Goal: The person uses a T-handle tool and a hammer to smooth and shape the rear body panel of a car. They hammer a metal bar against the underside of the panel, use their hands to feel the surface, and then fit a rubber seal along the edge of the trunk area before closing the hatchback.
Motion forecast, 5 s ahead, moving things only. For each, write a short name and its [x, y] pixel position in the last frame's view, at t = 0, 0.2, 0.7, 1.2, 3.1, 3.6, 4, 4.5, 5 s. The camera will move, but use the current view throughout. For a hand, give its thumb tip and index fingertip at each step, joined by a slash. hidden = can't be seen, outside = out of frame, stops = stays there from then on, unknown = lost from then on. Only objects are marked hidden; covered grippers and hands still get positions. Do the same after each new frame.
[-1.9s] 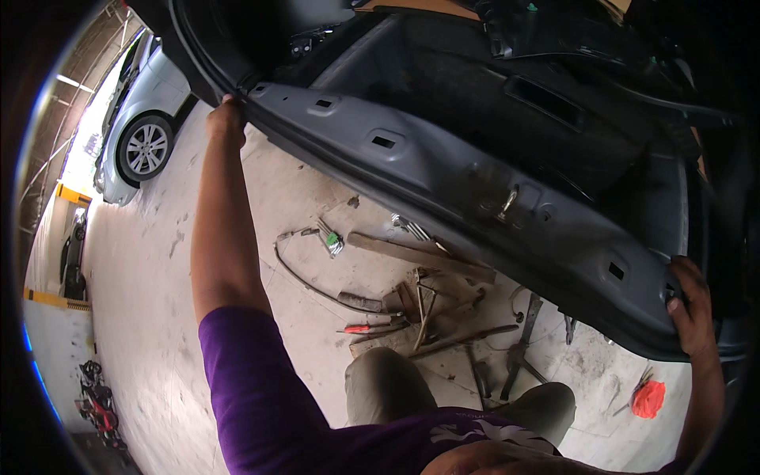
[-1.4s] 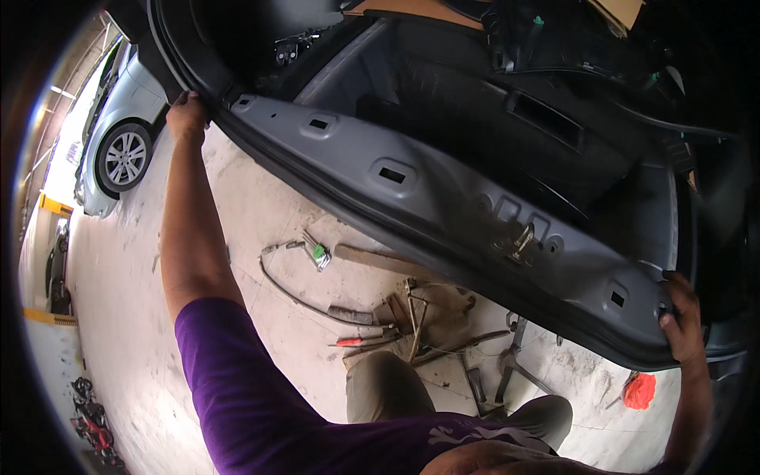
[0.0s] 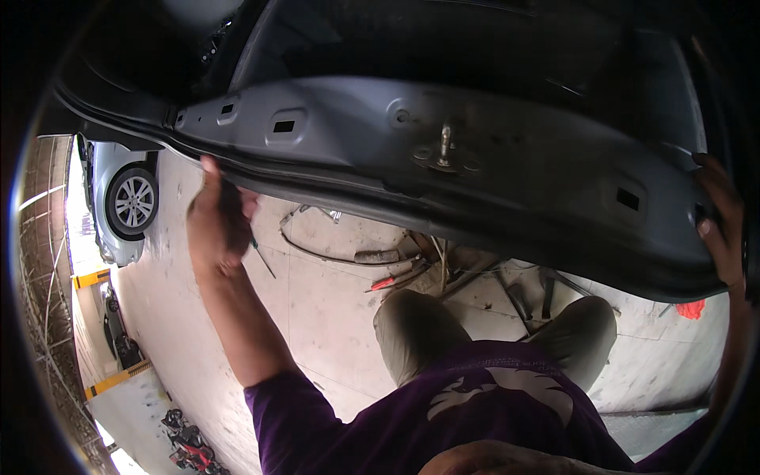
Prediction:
left hand: [213, 159]/[240, 165] [223, 160]/[253, 171] [271, 195]/[305, 203] [359, 341]/[353, 351] unknown
right hand: [701, 223]/[701, 172] [701, 220]/[700, 171] [711, 187]/[705, 155] [602, 253]/[611, 202] [647, 229]/[690, 202] [690, 263]/[723, 255] [713, 271]/[732, 259] [727, 280]/[741, 270] [713, 273]/[725, 258]

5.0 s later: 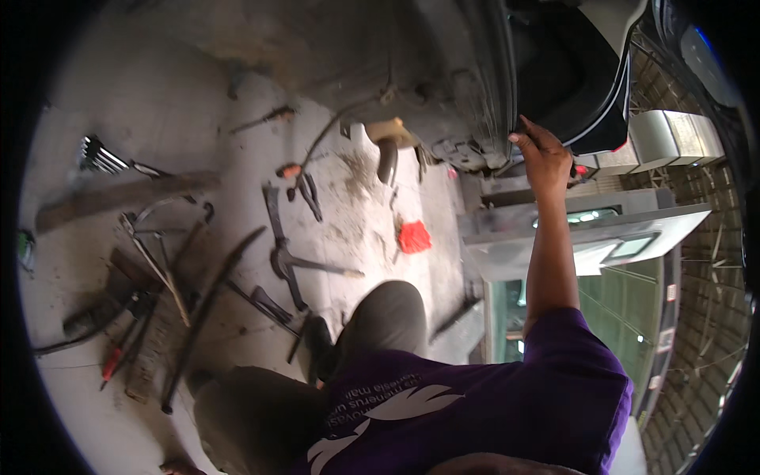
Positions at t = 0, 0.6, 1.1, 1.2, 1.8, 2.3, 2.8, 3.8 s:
right hand: [516, 132]/[520, 123] [511, 97]/[514, 85] [506, 78]/[487, 74] [505, 78]/[486, 76] [469, 94]/[465, 76] [674, 84]/[669, 47] unknown

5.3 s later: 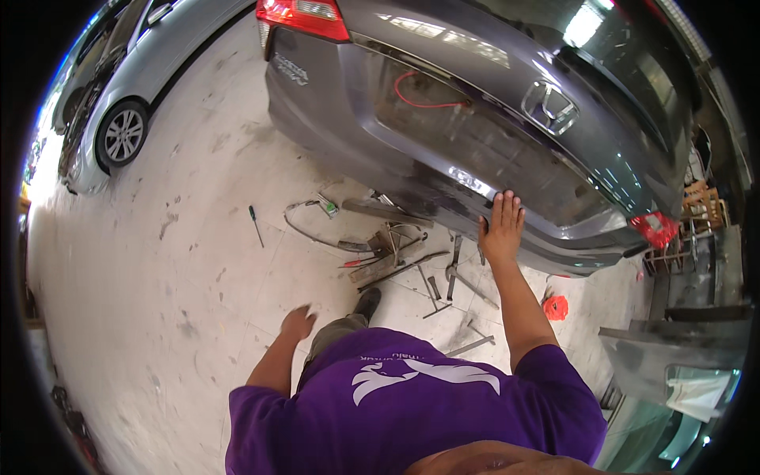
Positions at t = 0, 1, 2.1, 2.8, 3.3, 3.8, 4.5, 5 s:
dark gray car tailgate: [499, 125] [487, 121] [482, 134] [482, 129] [484, 124] [512, 121] [509, 138] [516, 133]
left hand: [314, 316]/[307, 306] [291, 300]/[285, 295] [466, 99]/[483, 109] [487, 108]/[509, 122] [481, 102]/[510, 112] [541, 127]/[532, 107] [529, 123]/[527, 93] [515, 115]/[506, 76]
right hand: [484, 218]/[501, 194] [447, 253]/[453, 244] [439, 406]/[440, 405] [449, 394]/[451, 391] [433, 399]/[433, 398] [460, 367]/[460, 366] [432, 369]/[433, 371] [431, 366]/[432, 368]

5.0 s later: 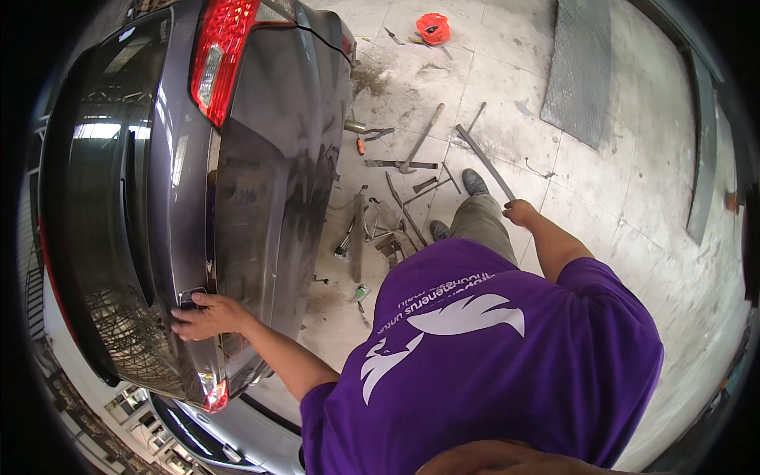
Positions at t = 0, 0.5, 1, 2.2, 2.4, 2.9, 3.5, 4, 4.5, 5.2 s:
dark gray car tailgate: [214, 226] [204, 216] [198, 205] [198, 197] [196, 217] [191, 227] [189, 235] [196, 222] [202, 193] [207, 207]
left hand: [192, 297]/[173, 317] [178, 332]/[183, 298] [168, 331]/[178, 307] [175, 309]/[196, 311] [177, 332]/[197, 331] [172, 325]/[180, 316] [173, 343]/[183, 320] [171, 329]/[182, 308] [159, 312]/[168, 297] [178, 312]/[192, 306]
right hand: [502, 213]/[506, 207] [524, 208]/[526, 205] [527, 168]/[529, 167] [505, 173]/[506, 175] [495, 177]/[496, 179] [510, 189]/[511, 191] [506, 180]/[506, 182] [518, 173]/[518, 175] [508, 161]/[510, 163] [504, 170]/[506, 170]

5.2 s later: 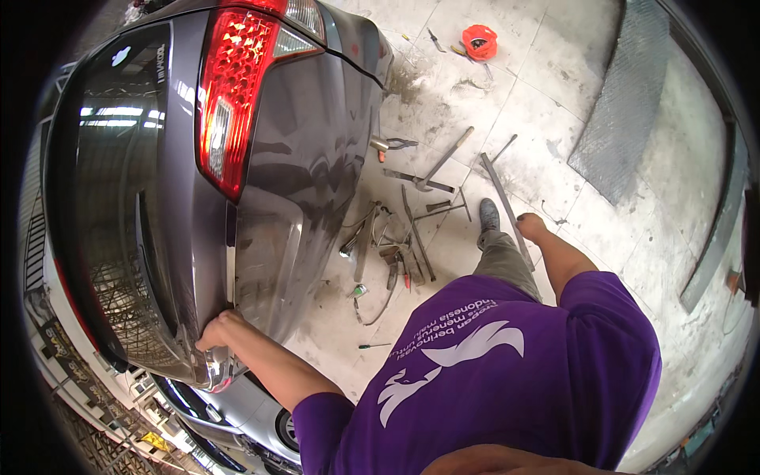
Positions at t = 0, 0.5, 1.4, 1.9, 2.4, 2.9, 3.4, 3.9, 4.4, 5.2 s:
dark gray car tailgate: [220, 232] [222, 262] [222, 262] [222, 262] [211, 225] [206, 224] [205, 232] [214, 236] [228, 231] [223, 236]
left hand: [196, 341]/[207, 329] [319, 344]/[320, 334] [437, 378]/[434, 374] [429, 365]/[422, 363] [210, 237]/[170, 240] [208, 209]/[169, 220] [205, 216]/[165, 225] [205, 228]/[168, 234] [203, 221]/[164, 232] [197, 216]/[156, 231]
right hand: [516, 224]/[517, 222] [525, 258]/[527, 257] [450, 298]/[448, 290] [493, 244]/[495, 238] [532, 201]/[536, 204] [503, 221]/[504, 221] [506, 223]/[509, 225] [433, 196]/[432, 192] [364, 141]/[364, 155] [367, 145]/[365, 159]

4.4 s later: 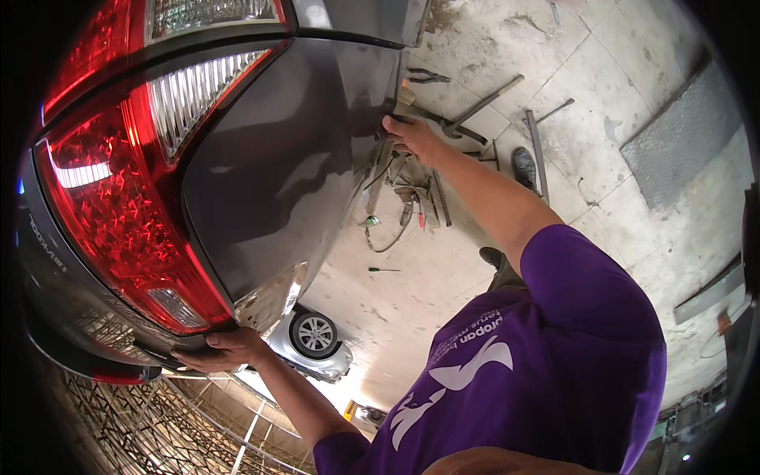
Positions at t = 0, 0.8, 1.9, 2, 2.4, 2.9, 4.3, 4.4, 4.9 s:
dark gray car tailgate: [226, 243] [221, 253] [213, 251] [208, 246] [210, 242] [214, 236] hidden hidden hidden
left hand: [208, 338]/[175, 350] [202, 348]/[168, 355] [204, 364]/[172, 369] [206, 336]/[175, 351] stops
right hand: [385, 119]/[383, 123] [389, 130]/[385, 133] [456, 193]/[454, 192] [460, 191]/[460, 191] [443, 171]/[442, 173] [394, 92]/[389, 103] [462, 168]/[458, 171] [452, 165]/[448, 169] [464, 165]/[460, 167]

